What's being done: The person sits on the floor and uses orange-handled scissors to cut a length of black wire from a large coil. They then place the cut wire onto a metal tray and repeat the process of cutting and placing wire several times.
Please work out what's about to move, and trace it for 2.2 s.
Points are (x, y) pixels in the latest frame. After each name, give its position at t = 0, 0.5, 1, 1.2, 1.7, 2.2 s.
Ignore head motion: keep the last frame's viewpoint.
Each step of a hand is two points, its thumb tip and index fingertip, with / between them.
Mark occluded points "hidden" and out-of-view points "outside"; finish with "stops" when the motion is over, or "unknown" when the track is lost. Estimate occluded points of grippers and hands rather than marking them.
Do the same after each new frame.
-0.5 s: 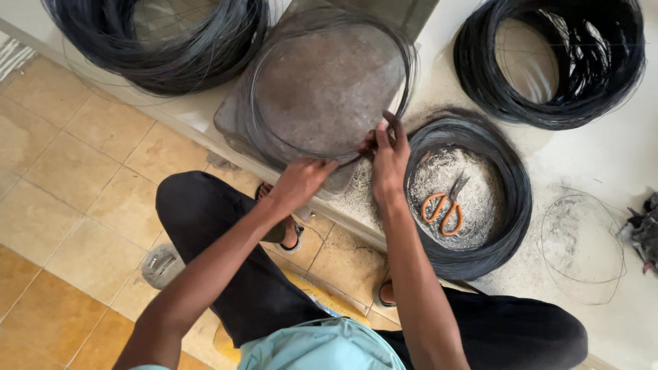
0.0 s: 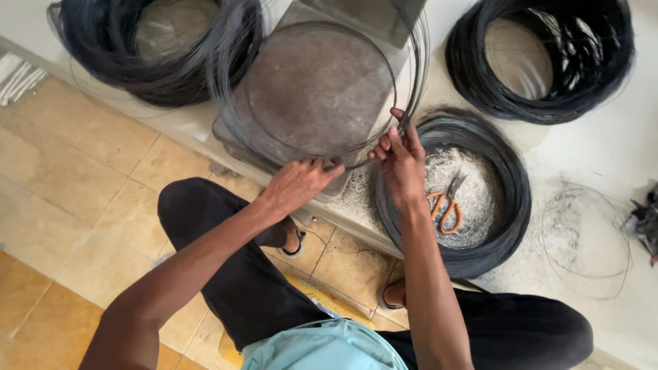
thin bundle of black wire loops: (319, 74) (484, 167) (468, 186) (471, 189) stops
left hand: (326, 173)/(335, 169) (419, 236)/(427, 236) (431, 262)/(446, 251) (452, 261)/(446, 255) (460, 253)/(450, 251) (462, 253)/(452, 249)
right hand: (395, 129)/(395, 110) (500, 234)/(509, 220) (480, 249)/(482, 253) (485, 261)/(480, 258) (471, 265)/(470, 263) (480, 266)/(478, 257)

